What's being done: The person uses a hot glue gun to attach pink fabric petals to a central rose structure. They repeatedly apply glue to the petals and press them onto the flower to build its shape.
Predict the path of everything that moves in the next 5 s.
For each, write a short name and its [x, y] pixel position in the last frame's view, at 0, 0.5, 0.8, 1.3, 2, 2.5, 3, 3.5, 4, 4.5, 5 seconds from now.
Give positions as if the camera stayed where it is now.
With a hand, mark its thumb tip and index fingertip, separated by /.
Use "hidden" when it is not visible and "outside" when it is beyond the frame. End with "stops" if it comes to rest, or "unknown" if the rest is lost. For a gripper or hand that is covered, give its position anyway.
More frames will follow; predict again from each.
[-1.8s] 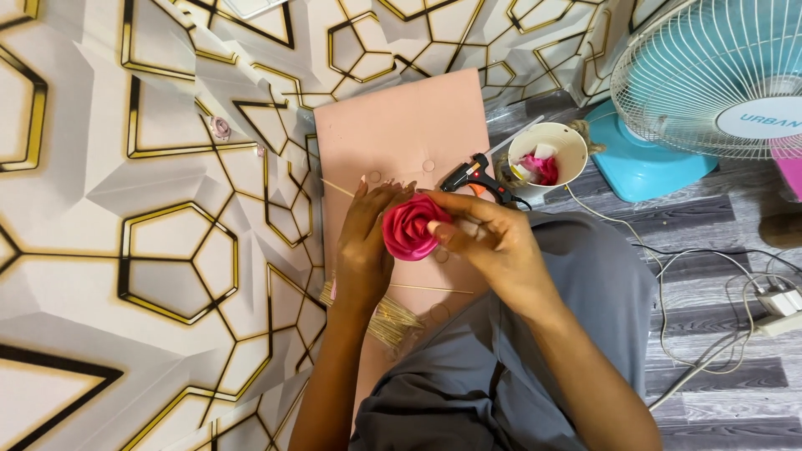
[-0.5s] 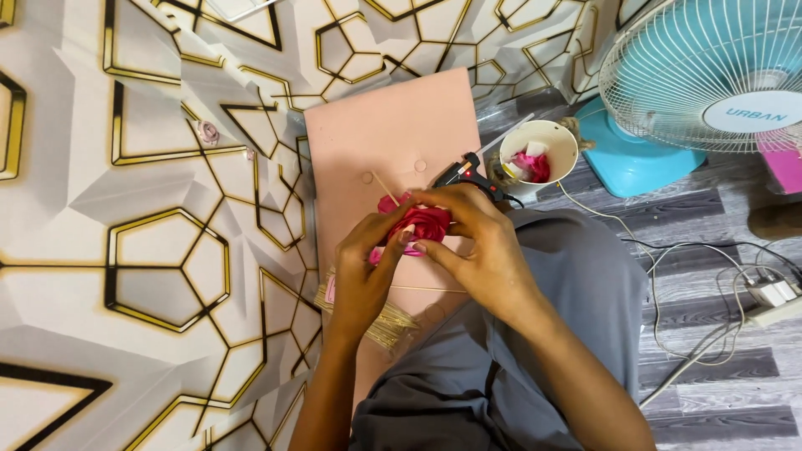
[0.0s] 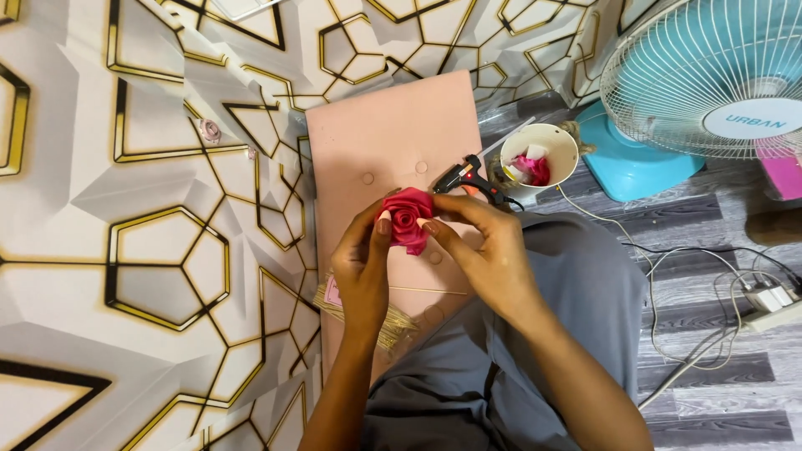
pink fabric rose on a wooden stick: [407, 219] [409, 222] [409, 221] [415, 225] [420, 222] [415, 215] [419, 216] [421, 215] [423, 211] [400, 220] [402, 262]
left hand: [384, 219]/[393, 195] [380, 220]/[391, 203] [381, 219]/[391, 208] [401, 217]/[396, 214] [402, 214]/[406, 216] [395, 210]/[399, 211] [406, 209]/[406, 211] [406, 207]/[408, 207] [403, 206]/[409, 206] [420, 216]/[405, 190] [403, 215]/[392, 193]
right hand: [426, 226]/[426, 196] [428, 222]/[422, 204] [429, 218]/[421, 210] [431, 220]/[430, 212] [438, 207]/[436, 203] [430, 205]/[428, 186] [434, 208]/[429, 205] [436, 204]/[432, 187] [439, 204]/[445, 159] [425, 215]/[431, 165] [407, 258]/[390, 228]

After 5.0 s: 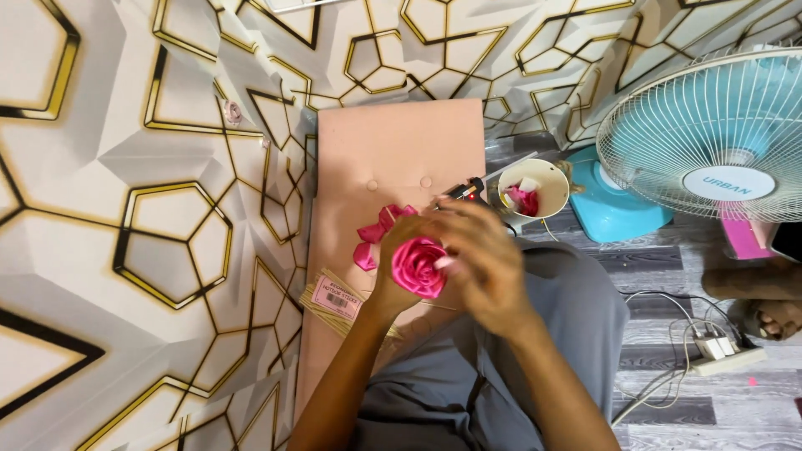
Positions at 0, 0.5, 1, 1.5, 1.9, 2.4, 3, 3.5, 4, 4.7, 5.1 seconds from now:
pink fabric rose on a wooden stick: [420, 267] [392, 272] [371, 276] [304, 289] [322, 296] [340, 288] [324, 305] [339, 302] [330, 262] [365, 257] [372, 257]
pink satin petal: hidden hidden hidden [415, 243] [392, 248] [395, 253] [413, 279] [421, 268] [383, 219] [392, 216] [395, 217]
left hand: [419, 223]/[411, 201] [408, 228]/[405, 210] [383, 249]/[387, 235] [334, 250]/[339, 239] [344, 255]/[347, 247] [371, 262]/[373, 259] [389, 272]/[390, 274] [395, 271]/[396, 270] [380, 233]/[379, 229] [406, 231]/[403, 226] [410, 232]/[407, 226]
right hand: [439, 261]/[423, 231] [384, 283]/[370, 259] [355, 297]/[343, 275] [411, 269]/[407, 250] [405, 251]/[399, 240] [407, 246]/[400, 229] [458, 215]/[487, 204] [467, 218]/[490, 202] [460, 203]/[487, 183] [452, 215]/[479, 197] [455, 216]/[483, 197]

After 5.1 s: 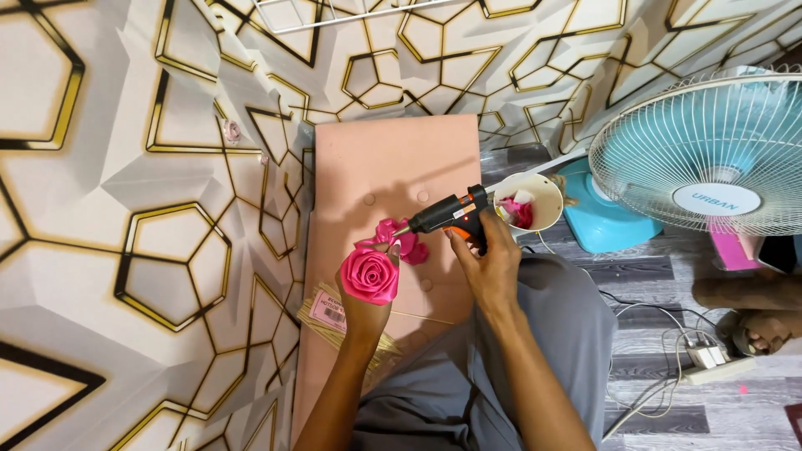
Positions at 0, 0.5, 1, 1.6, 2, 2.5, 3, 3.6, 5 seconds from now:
pink fabric rose on a wooden stick: [370, 274] [371, 275] [370, 276] [360, 275] [354, 273] [350, 274] [348, 276] [348, 278] [342, 302]
pink satin petal: [392, 234] [389, 235] [387, 233] [388, 235] [391, 236] [393, 236] [395, 236] [397, 237] [413, 252]
left hand: [407, 249]/[404, 243] [398, 247]/[395, 241] [396, 245]/[392, 241] [390, 244]/[386, 239] [388, 241]/[383, 237] [387, 242]/[381, 238] [384, 245]/[378, 241] [385, 245]/[379, 240] [391, 267]/[380, 259]
right hand: [451, 232]/[478, 214] [448, 232]/[473, 215] [447, 232]/[472, 217] [450, 230]/[475, 218] [453, 228]/[476, 216] [457, 225]/[482, 213] [457, 224]/[484, 210] [459, 224]/[486, 208] [415, 259]/[412, 256]

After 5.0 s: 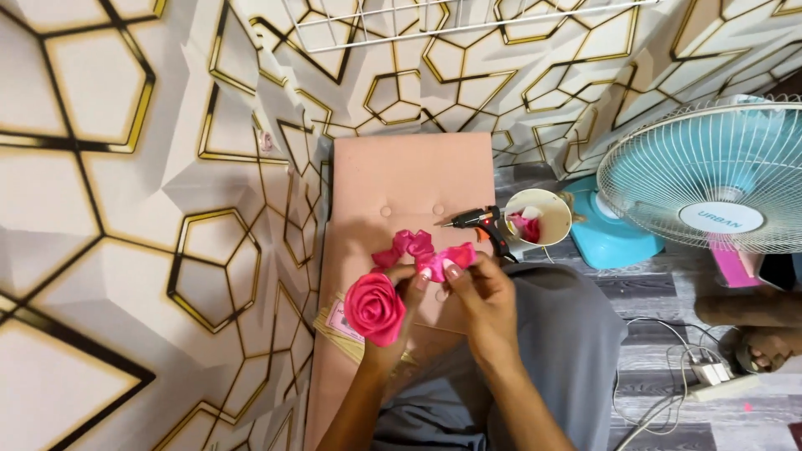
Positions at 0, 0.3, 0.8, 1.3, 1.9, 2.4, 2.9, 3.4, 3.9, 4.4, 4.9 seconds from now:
pink fabric rose on a wooden stick: [375, 308] [391, 330] [411, 335] [418, 333] [447, 347] [471, 381] [477, 384] [481, 386] [482, 388] [485, 376] [498, 343]
pink satin petal: [446, 261] [505, 263] [492, 328] [508, 325] [504, 330] [512, 358] [511, 355] [514, 353] [511, 354] [500, 348] hidden
left hand: [423, 275]/[412, 267] [439, 290]/[420, 291] [447, 317]/[439, 301] [451, 320]/[460, 279] [475, 322]/[464, 308] [496, 347]/[482, 343] [498, 347]/[485, 346] [500, 368]/[493, 351] [502, 377]/[487, 357] [500, 374]/[484, 343] [454, 295]/[486, 258]
right hand: [450, 267]/[447, 264] [509, 270]/[512, 253] [505, 325]/[497, 299] [523, 330]/[522, 303] [519, 338]/[514, 312] [523, 374]/[511, 338] [523, 371]/[513, 335] [523, 369]/[511, 338] [529, 375]/[503, 351] [501, 410]/[498, 346] [502, 365]/[504, 318]

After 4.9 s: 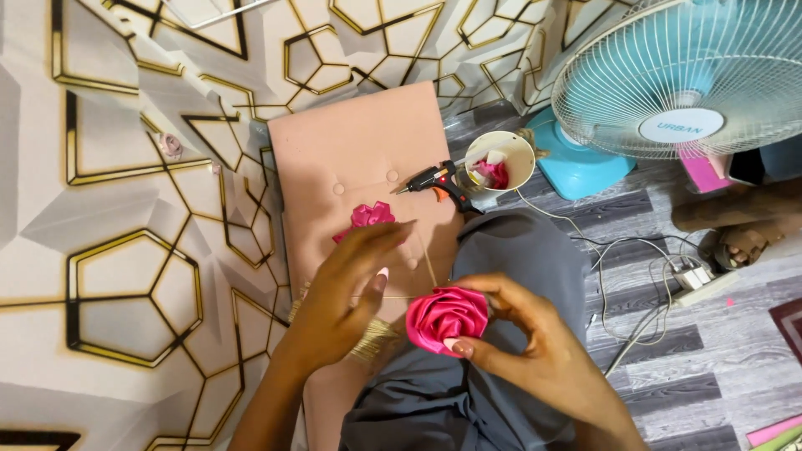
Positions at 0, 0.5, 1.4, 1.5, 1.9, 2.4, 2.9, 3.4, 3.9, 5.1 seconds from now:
pink fabric rose on a wooden stick: [446, 319] [445, 302] [456, 295] [457, 296] [466, 304] [470, 324] [472, 306] [473, 305] [467, 289] [440, 259]
left hand: [388, 280]/[418, 231] [441, 294]/[447, 275] [428, 291]/[431, 277] [432, 293]/[433, 279] [455, 298]/[462, 276] [453, 316]/[464, 297] [448, 297]/[460, 270] [453, 288]/[460, 273] [446, 275]/[449, 259] [461, 266]/[443, 221]
right hand: [454, 342]/[449, 291] [453, 324]/[447, 267] [467, 305]/[463, 292] [473, 303]/[465, 291] [484, 313]/[480, 303] [498, 328]/[488, 315] [497, 297]/[490, 289] [490, 298]/[481, 277] [491, 298]/[502, 249] [466, 274]/[465, 261]

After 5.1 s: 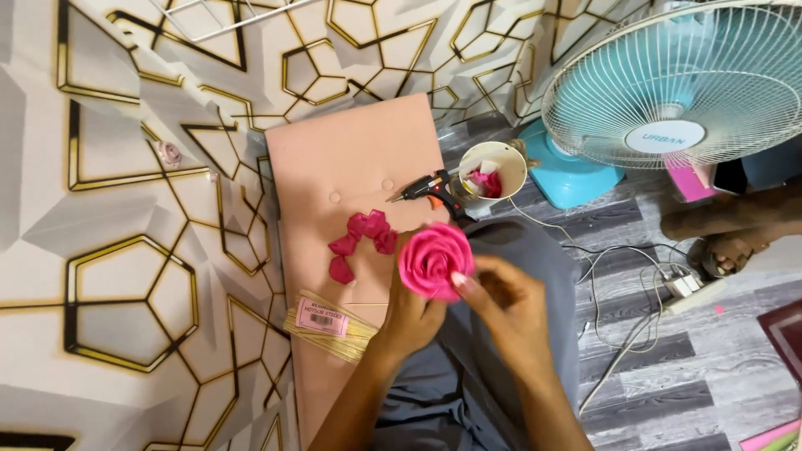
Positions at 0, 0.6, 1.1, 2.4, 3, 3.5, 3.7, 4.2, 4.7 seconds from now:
pink fabric rose on a wooden stick: [436, 262] [400, 283] [249, 338] [308, 309] [338, 303] [330, 304] [318, 299] [306, 287] [271, 276]
pink satin petal: [341, 269] [341, 269] [341, 269] [341, 242] [301, 287] [323, 301] [326, 293] [354, 239] [320, 213]
left hand: [457, 269]/[438, 225] [457, 339]/[453, 282] [313, 370]/[321, 307] [323, 338]/[330, 253] [335, 309]/[320, 252] [356, 273]/[334, 223] [361, 263]/[337, 215] [374, 240]/[351, 223] [324, 245]/[317, 251]
right hand: [461, 277]/[461, 263] [360, 330]/[350, 295] [353, 264]/[350, 255] [353, 249]/[353, 220] [348, 284]/[328, 269] [360, 287]/[343, 270] [362, 279]/[350, 260] [367, 237]/[371, 232] [434, 175]/[441, 171]

